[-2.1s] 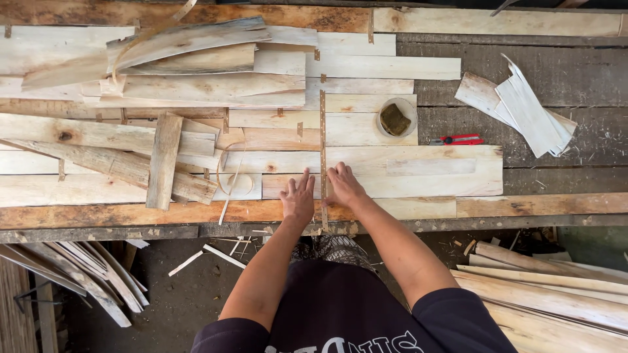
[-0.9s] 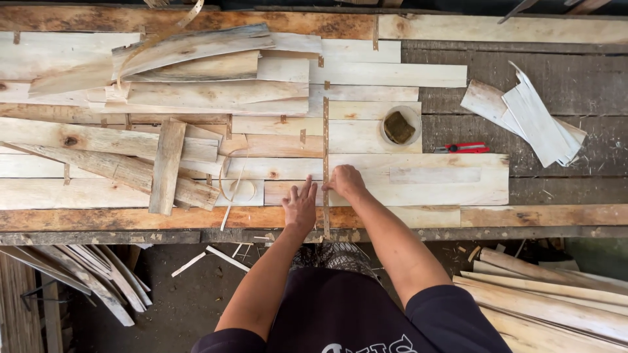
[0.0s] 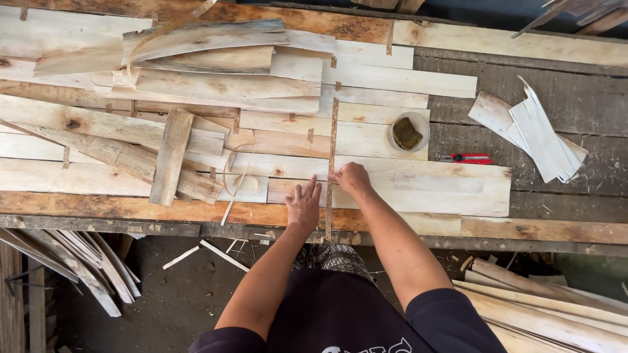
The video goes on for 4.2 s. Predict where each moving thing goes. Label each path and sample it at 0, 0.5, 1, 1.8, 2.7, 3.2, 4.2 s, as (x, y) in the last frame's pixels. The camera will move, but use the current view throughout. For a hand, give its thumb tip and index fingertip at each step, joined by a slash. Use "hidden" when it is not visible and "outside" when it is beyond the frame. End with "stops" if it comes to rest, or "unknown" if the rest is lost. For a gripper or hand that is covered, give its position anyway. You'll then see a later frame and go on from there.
short brown paper tape piece: (329, 225) (329, 225) (329, 225) (329, 225) (327, 223) (328, 224) (308, 229)
left hand: (310, 211)/(318, 183) (309, 207)/(318, 182) (310, 208)/(317, 183) (315, 210)/(316, 191) (336, 233)/(333, 241) (340, 233)/(335, 235) (310, 228)/(309, 230)
right hand: (327, 177)/(340, 180) (325, 195)/(340, 181) (325, 207)/(336, 177) (326, 215)/(339, 180) stops

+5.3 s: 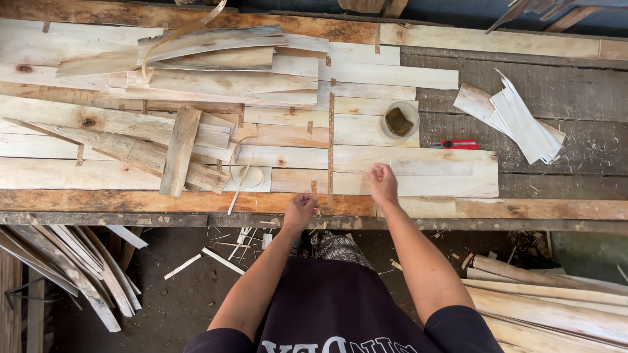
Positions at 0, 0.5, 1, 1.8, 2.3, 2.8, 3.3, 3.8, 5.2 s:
clear plastic cup with sponge: (399, 121) (395, 123) (372, 141) (356, 153) stops
short brown paper tape piece: (314, 191) (333, 175) (337, 169) (360, 154) (364, 146) (366, 145) (365, 144) (365, 146) (355, 148)
left hand: (315, 197)/(315, 202) (333, 180)/(332, 183) (339, 175)/(338, 176) (353, 161)/(352, 159) (352, 149)/(350, 146) (357, 155)/(354, 155) (357, 150)/(352, 151) (355, 154)/(350, 149) (346, 151)/(343, 152)
right hand: (370, 170)/(374, 166) (412, 132)/(409, 134) (383, 150)/(389, 145) (367, 150)/(368, 151) (376, 143)/(378, 143) (377, 143)/(378, 143) (375, 144)/(377, 142) (377, 142)/(378, 141) (352, 148)/(369, 141)

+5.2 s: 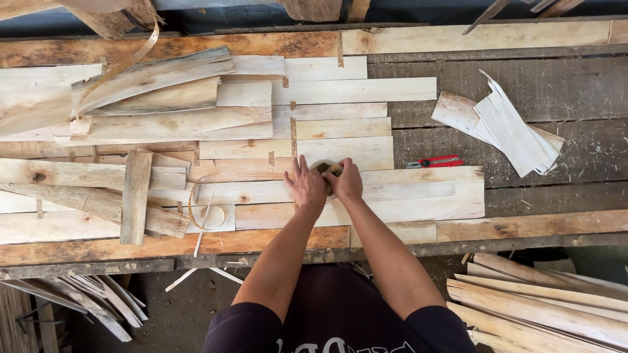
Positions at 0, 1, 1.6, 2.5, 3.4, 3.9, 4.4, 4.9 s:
short brown paper tape piece: (327, 174) (326, 173) (324, 176) (310, 189) (243, 220) (240, 224) (243, 224) (239, 214)
left hand: (316, 178)/(315, 178) (320, 178)/(317, 178) (319, 184)/(317, 183) (304, 206)/(303, 207) (241, 233)/(239, 233) (242, 240)/(243, 240) (242, 239)/(242, 240) (236, 227)/(237, 228)
right hand: (323, 174)/(342, 164) (324, 173)/(340, 165) (323, 171)/(338, 167) (326, 170)/(326, 169) (249, 216)/(254, 214) (243, 218)/(248, 216) (254, 210)/(252, 210) (246, 208)/(247, 208)

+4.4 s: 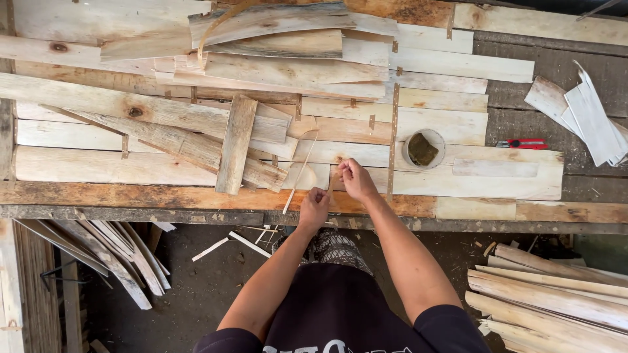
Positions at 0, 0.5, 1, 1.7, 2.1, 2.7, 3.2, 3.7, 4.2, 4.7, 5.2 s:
short brown paper tape piece: (330, 180) (328, 170) stops
left hand: (328, 196)/(326, 197) (323, 183)/(322, 185) (325, 183)/(324, 187) (326, 183)/(324, 187) (325, 182)/(324, 186) (326, 181)/(323, 185) (323, 181)/(322, 185) (325, 181)/(322, 185) (324, 181)/(322, 185) (326, 182)/(323, 184) (323, 186)/(313, 180)
right hand: (345, 168)/(341, 168) (338, 164)/(337, 164) (332, 160)/(334, 162) (327, 158)/(335, 161) (325, 158)/(337, 161) (325, 156)/(338, 160) (324, 156)/(338, 160) (322, 164)/(339, 160) (327, 166)/(339, 158) (324, 177)/(338, 159) (325, 179)/(338, 160)

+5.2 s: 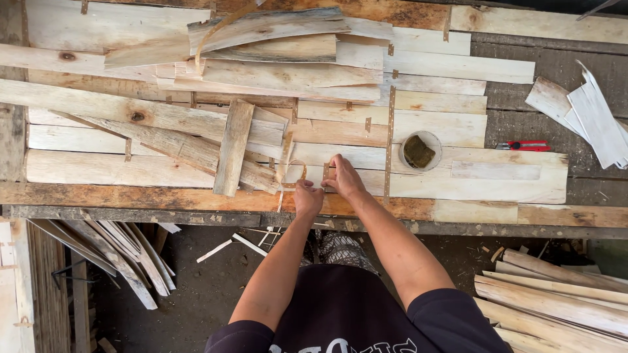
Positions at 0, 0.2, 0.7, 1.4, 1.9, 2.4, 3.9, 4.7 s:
curled length of brown paper tape: (286, 170) (285, 170) (289, 157) stops
left hand: (320, 190)/(310, 185) (319, 188)/(311, 184) (320, 193)/(320, 185) (317, 197)/(320, 178) (319, 187)/(319, 167) (316, 188)/(317, 164) (315, 192)/(326, 164) (315, 191)/(325, 165)
right hand: (321, 184)/(334, 164) (321, 186)/(332, 164) (323, 180)/(333, 164) (319, 171)/(336, 160) (320, 172)/(335, 161) (320, 165)/(335, 163) (329, 176)/(340, 176) (322, 185)/(337, 171)

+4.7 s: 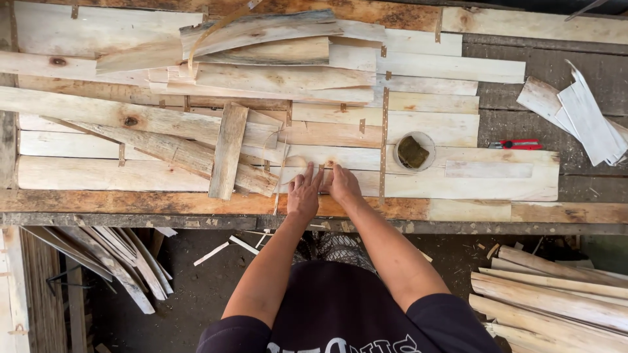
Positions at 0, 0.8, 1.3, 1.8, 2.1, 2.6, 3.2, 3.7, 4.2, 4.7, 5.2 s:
curled length of brown paper tape: (289, 161) (275, 168) (278, 164) (281, 160) (280, 159) (279, 159) (278, 151) (254, 142) stops
short brown paper tape piece: hidden hidden hidden hidden (306, 189) (308, 187) (306, 186) (342, 183) (398, 166) (409, 158) (406, 158)
left hand: (311, 195)/(321, 169) (293, 179)/(292, 177) (293, 184)/(294, 180) (305, 188)/(307, 184) (304, 190)/(304, 185) (291, 179)/(291, 177) (290, 171)/(285, 159) (341, 191)/(338, 190) (383, 172)/(378, 180) (398, 158)/(388, 166) (398, 161)/(388, 170)
right hand: (318, 188)/(333, 174) (334, 173)/(333, 176) (321, 183)/(321, 179) (309, 188)/(312, 184) (308, 187)/(311, 186) (315, 180)/(317, 184) (317, 192)/(319, 186) (354, 185)/(354, 172) (410, 161)/(419, 150) (398, 158)/(429, 148) (398, 157)/(429, 149)

